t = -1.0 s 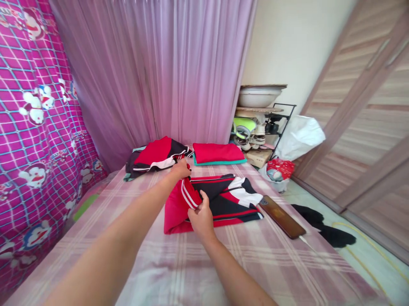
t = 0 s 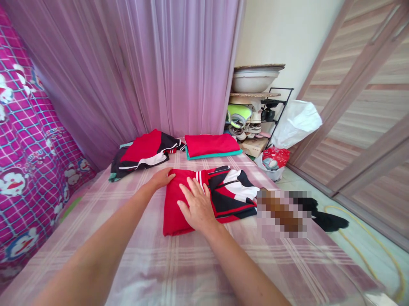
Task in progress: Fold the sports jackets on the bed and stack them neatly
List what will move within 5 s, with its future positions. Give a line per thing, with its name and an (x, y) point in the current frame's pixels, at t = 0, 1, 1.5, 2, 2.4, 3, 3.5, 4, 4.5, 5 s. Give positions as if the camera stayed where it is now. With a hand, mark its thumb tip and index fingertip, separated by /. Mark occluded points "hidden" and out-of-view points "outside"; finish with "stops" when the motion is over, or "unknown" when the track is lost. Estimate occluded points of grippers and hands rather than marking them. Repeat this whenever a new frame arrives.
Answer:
red, black and white sports jacket: (210, 197) (204, 200) (174, 205) (178, 210) (183, 213) (180, 216) (181, 217) (182, 214) (181, 213) (187, 213)
left hand: (174, 175)/(174, 169) (171, 178)/(167, 178) (138, 210)/(136, 213) (152, 223)/(150, 224) (157, 196)/(155, 194) (160, 196)/(152, 196) (154, 198)/(155, 204) (156, 197)/(156, 200) (164, 202)/(164, 191) (176, 213)/(172, 196)
right hand: (181, 201)/(180, 185) (245, 186)/(245, 184) (197, 164)/(200, 156) (200, 195)/(200, 183) (204, 194)/(206, 194) (201, 189)/(203, 182) (207, 190)/(205, 200) (206, 187)/(205, 191) (199, 197)/(198, 186) (226, 195)/(222, 188)

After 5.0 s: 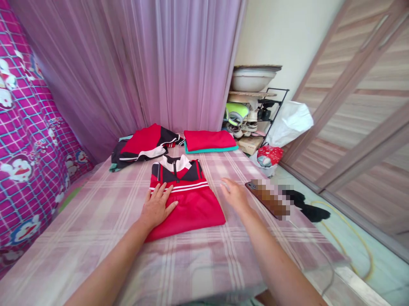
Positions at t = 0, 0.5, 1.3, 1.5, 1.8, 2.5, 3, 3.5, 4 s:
phone in brown case: (268, 199) (263, 193) (278, 191) (278, 190) (278, 189) (262, 184) (269, 199) stops
right hand: (222, 186)/(219, 180) (254, 193)/(255, 187) (272, 181)/(268, 183) (273, 182)/(269, 183) (272, 182)/(269, 184) (263, 186)/(259, 185) (234, 189)/(231, 181) (202, 196)/(197, 189) (223, 228)/(211, 207)

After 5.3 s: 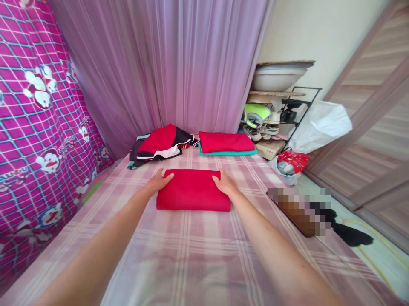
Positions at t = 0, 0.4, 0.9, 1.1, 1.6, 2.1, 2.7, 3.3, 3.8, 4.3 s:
left hand: (172, 172)/(167, 168) (177, 174)/(176, 162) (184, 180)/(183, 175) (180, 182)/(179, 177) (180, 182)/(180, 176) (156, 195)/(158, 191) (161, 202)/(159, 206) (162, 204)/(161, 202) (162, 205)/(161, 205) (171, 182)/(168, 174)
right hand: (214, 173)/(220, 168) (206, 170)/(209, 162) (196, 183)/(199, 175) (202, 184)/(203, 178) (212, 193)/(211, 184) (231, 203)/(227, 200) (226, 204)/(226, 207) (223, 204)/(224, 209) (222, 204)/(226, 201) (222, 183)/(222, 173)

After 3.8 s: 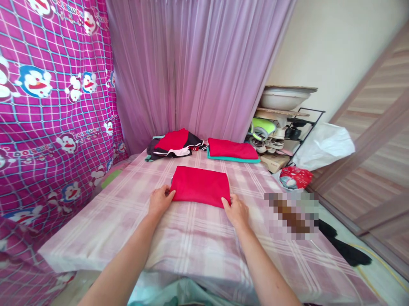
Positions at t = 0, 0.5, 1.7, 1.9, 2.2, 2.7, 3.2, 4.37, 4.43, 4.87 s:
red, black and white sports jacket: (201, 186) (202, 188) (200, 193) (199, 194) (199, 191) (198, 191) (198, 190) (200, 189) (200, 188) (203, 176)
left hand: (173, 192)/(172, 192) (182, 174)/(180, 167) (185, 171)/(185, 172) (182, 171)/(182, 173) (183, 173)/(178, 173) (177, 171)/(173, 171) (195, 178)/(192, 173) (175, 190)/(173, 191) (175, 190)/(174, 190) (187, 169)/(183, 170)
right hand: (224, 198)/(227, 198) (226, 179)/(227, 172) (221, 178)/(218, 177) (223, 178)/(224, 180) (221, 177)/(223, 175) (222, 174)/(223, 172) (203, 179)/(205, 175) (225, 201)/(225, 204) (224, 201)/(225, 203) (225, 180)/(224, 179)

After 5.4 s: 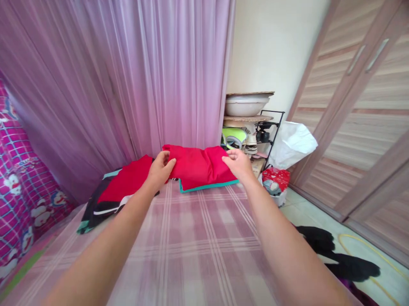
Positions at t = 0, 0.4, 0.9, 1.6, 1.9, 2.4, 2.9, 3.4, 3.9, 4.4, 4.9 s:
red, black and white sports jacket: (199, 163) (207, 170) (209, 169) (207, 170) stops
red, black and white jacket with blue badge: (127, 184) (127, 184) (127, 184) (127, 184) (127, 184) (132, 184) (160, 215) (169, 219) (187, 222) (165, 236) (168, 224)
left hand: (176, 161)/(174, 156) (188, 182)/(185, 178) (191, 175)/(185, 167) (191, 176)/(183, 169) (169, 191)/(167, 185) (116, 211)/(118, 210) (191, 263)/(192, 262) (137, 243)/(143, 235) (161, 232)/(168, 222) (126, 192)/(130, 193) (142, 223)/(137, 199)
right hand: (222, 158)/(224, 155) (230, 175)/(232, 173) (224, 190)/(226, 183) (221, 184)/(225, 175) (219, 198)/(216, 193) (219, 202)/(215, 200) (207, 224)/(203, 220) (220, 252)/(215, 257) (230, 270)/(224, 245) (223, 215)/(218, 207) (217, 209)/(215, 200)

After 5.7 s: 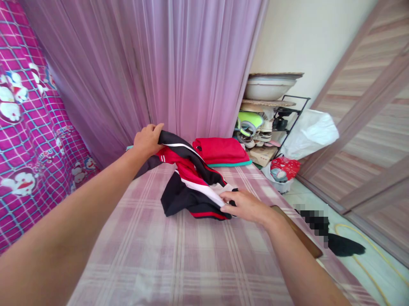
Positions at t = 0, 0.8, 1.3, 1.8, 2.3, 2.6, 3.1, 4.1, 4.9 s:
red, black and white jacket with blue badge: (190, 178) (197, 187) (195, 187) (192, 186) (177, 179) (166, 180) (164, 187) (173, 184) (167, 192)
left hand: (164, 144)/(163, 128) (151, 187)/(152, 189) (147, 191)/(145, 186) (165, 174)/(163, 167) (132, 157)/(135, 158) (118, 169)/(121, 169) (123, 214)/(122, 214) (125, 210)/(127, 200) (102, 205)/(110, 202)
right hand: (222, 208)/(219, 205) (238, 183)/(240, 181) (226, 180)/(224, 174) (193, 167)/(192, 160) (188, 149)/(188, 149) (182, 139)/(187, 131) (203, 208)/(200, 206) unknown

